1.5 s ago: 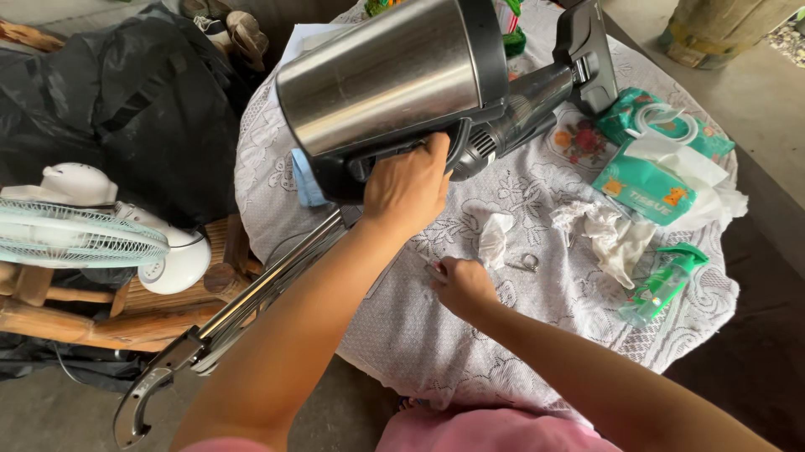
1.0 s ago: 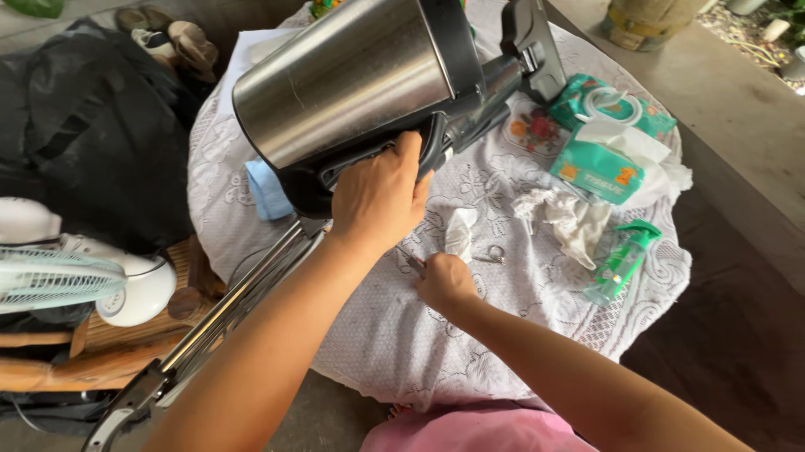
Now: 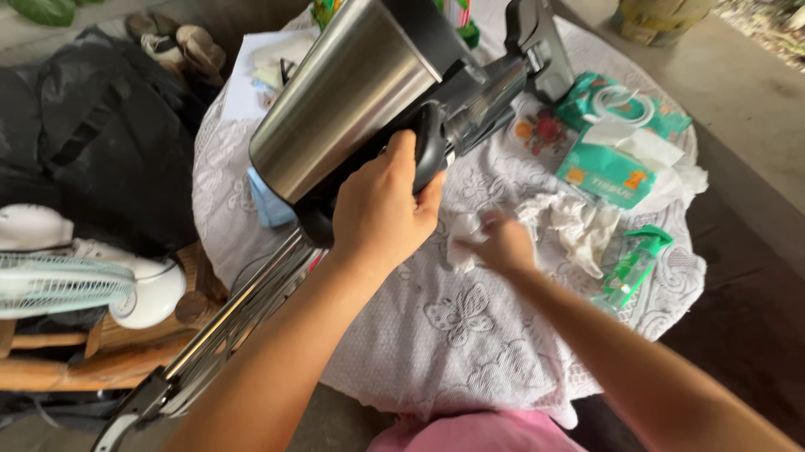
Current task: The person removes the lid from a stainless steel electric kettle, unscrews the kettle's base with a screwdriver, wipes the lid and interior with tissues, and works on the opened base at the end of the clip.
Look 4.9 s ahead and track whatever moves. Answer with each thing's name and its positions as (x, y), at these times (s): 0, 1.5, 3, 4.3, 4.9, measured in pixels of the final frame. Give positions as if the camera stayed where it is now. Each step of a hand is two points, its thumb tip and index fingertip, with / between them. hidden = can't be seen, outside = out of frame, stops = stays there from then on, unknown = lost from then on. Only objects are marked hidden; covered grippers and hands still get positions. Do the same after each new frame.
stainless steel electric kettle: (358, 107) (413, 230) (415, 212) (406, 210) (411, 227)
kettle lid with black handle strip: (428, 28) (454, 174) (418, 148) (465, 107) (428, 104)
red multi-tool screwdriver: (488, 223) (471, 155) (519, 155) (502, 151) (552, 136)
small crumpled white tissue: (463, 241) (593, 195) stops
left hand: (442, 174)/(411, 161) (436, 198)/(443, 177) (431, 201)/(413, 112) (421, 89)/(434, 57) (451, 195)/(434, 162)
right hand: (464, 240)/(478, 224) (454, 191)/(439, 128) (483, 174)/(478, 149) (465, 173)/(468, 156) (500, 144)/(499, 136)

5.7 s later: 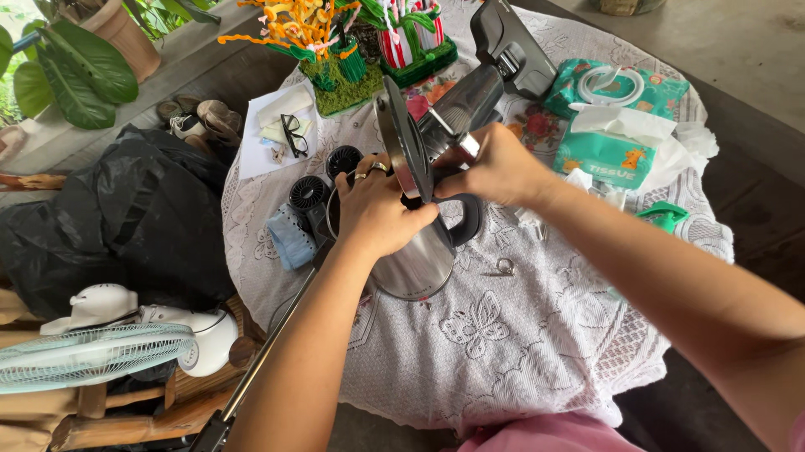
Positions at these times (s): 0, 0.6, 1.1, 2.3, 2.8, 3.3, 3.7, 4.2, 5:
stainless steel electric kettle: (410, 249) (422, 244) (421, 246) (382, 214) stops
kettle lid with black handle strip: (406, 142) (387, 149) (337, 177) (395, 122) (464, 152) (485, 153) (530, 167) (523, 179) (499, 177)
red multi-tool screwdriver: (463, 146) (509, 200) (540, 159) (626, 170) (653, 226) (627, 195) (563, 178) (571, 182) (543, 185)
left hand: (436, 210)/(421, 181) (432, 210)/(415, 193) (438, 206)/(415, 163) (354, 115)/(366, 116) (429, 124)/(452, 134) (469, 168)/(463, 161) (543, 218)/(522, 165) (515, 240)/(512, 205) (495, 222)/(494, 210)
right hand: (448, 189)/(439, 161) (487, 221)/(484, 200) (510, 188)/(501, 165) (599, 189)/(587, 195) (621, 234)/(629, 217) (588, 195)/(578, 160) (525, 199)/(534, 142) (518, 235)/(532, 139) (508, 226)/(523, 130)

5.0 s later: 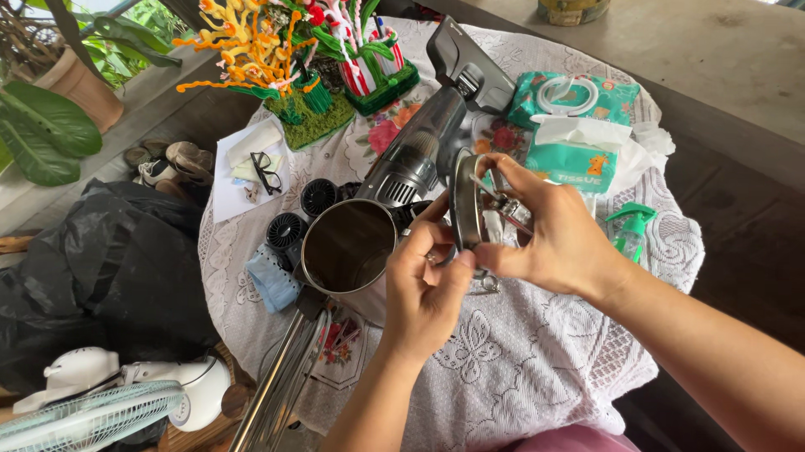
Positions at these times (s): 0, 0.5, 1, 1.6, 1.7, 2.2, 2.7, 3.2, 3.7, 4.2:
kettle lid with black handle strip: (468, 207) (477, 212) (477, 225) (475, 222) (479, 222) (481, 228) (476, 224) (449, 205) (467, 226) (457, 228)
red multi-tool screwdriver: (512, 210) (531, 201) (532, 211) (526, 220) (530, 224) (532, 226) (539, 228) (588, 207) (572, 230) (582, 257)
left hand: (469, 253)/(467, 240) (456, 254)/(460, 224) (456, 268)/(451, 252) (468, 278)/(456, 261) (473, 280)/(459, 264) (470, 284)/(457, 268) (461, 288)/(452, 268) (421, 260)/(420, 233) (434, 289)/(422, 262) (426, 284)/(424, 266)
right hand: (483, 255)/(485, 158) (484, 261)/(502, 157) (487, 274)/(501, 172) (485, 295)/(496, 167) (489, 289)/(496, 171) (486, 307)/(497, 184) (490, 283)/(509, 157) (507, 222)/(530, 138) (491, 252)/(534, 179) (489, 254)/(560, 170)

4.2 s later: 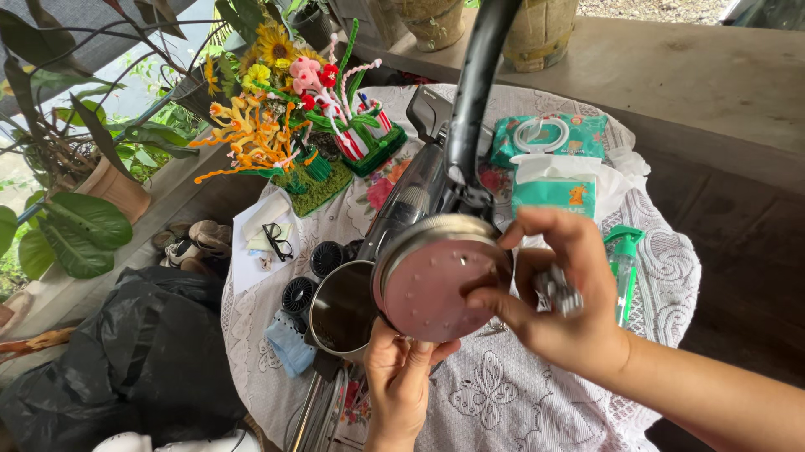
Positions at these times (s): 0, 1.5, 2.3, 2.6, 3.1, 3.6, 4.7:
kettle lid with black handle strip: (443, 279) (205, 376) (461, 279) (484, 293) (482, 289) (494, 279) (505, 254)
red multi-tool screwdriver: (557, 293) hidden (471, 375) stops
left hand: (425, 333)/(423, 316) (171, 416)/(190, 406) (434, 298)/(430, 265) (460, 299)/(462, 273) (466, 296)/(461, 277) (477, 284)/(468, 271) (487, 261)/(483, 253)
right hand: (472, 300)/(517, 219) (477, 311)/(458, 295) (554, 286)/(557, 264) (557, 275)/(550, 268) (566, 203)/(560, 200) (544, 141)/(535, 142) (531, 154)/(524, 150)

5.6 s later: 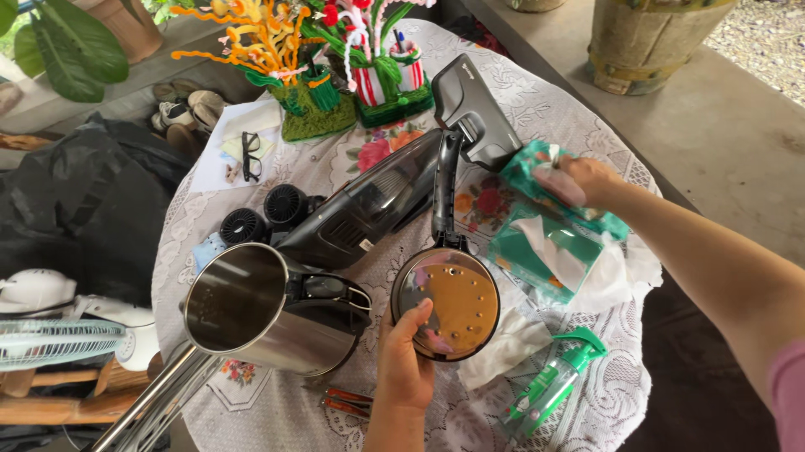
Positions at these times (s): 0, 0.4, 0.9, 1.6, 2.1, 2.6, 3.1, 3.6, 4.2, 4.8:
kettle lid with black handle strip: (445, 304) (451, 303) (454, 249) (460, 264) (454, 260) (468, 286) (422, 307) (409, 308) (384, 324) (413, 321)
teal wet wipes pack: (557, 188) (555, 154) (547, 180) (550, 181) (560, 194) stops
white wet wipe: (556, 180) (556, 154) (541, 178) (549, 182) (593, 188) (582, 278) (596, 242) (575, 203) (518, 299) (643, 244)
left hand: (423, 302)/(426, 284) (430, 302)/(432, 283) (425, 244)/(436, 231) (435, 258)/(442, 245) (418, 257)/(452, 239) (420, 293)/(438, 236) (346, 296)/(402, 240) (344, 289)/(398, 242) (317, 304)/(378, 252) (335, 297)/(407, 246)
right hand: (545, 188)/(554, 183) (550, 167)/(564, 150) (545, 187)/(539, 181) (555, 189)/(556, 186) (588, 202)/(593, 193) (599, 270)/(610, 260) (622, 218)/(612, 200) (618, 239)/(616, 200) (570, 309)/(560, 294) (651, 256)/(653, 251)

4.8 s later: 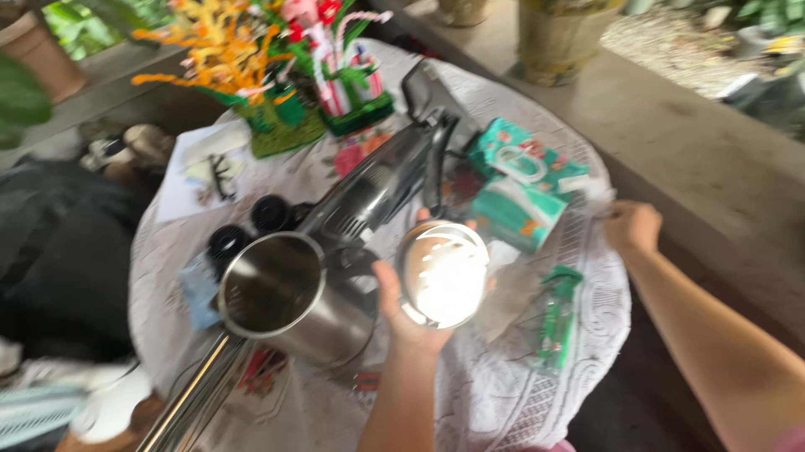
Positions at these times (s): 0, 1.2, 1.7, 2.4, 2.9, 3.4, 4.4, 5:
kettle lid with black handle strip: (443, 274) (426, 312) (438, 322) (461, 334) (463, 347) (460, 348) (459, 341) (415, 339)
white wet wipe: (594, 201) (517, 205) (465, 227) (446, 236) (446, 217) (428, 240) (545, 133) (498, 128)
left hand: (371, 264)/(423, 213) (356, 317)/(416, 251) (389, 320)/(437, 265) (479, 283)/(444, 274) (476, 291)/(441, 285) (474, 286)/(443, 290) (471, 276)/(451, 279) (413, 234)/(484, 250)
right hand: (602, 208)/(602, 205) (541, 219)/(524, 201) (464, 238)/(449, 226) (463, 246)/(450, 248) (453, 222)/(460, 212) (450, 250)/(447, 234) (547, 129)/(539, 127) (506, 144)/(497, 165)

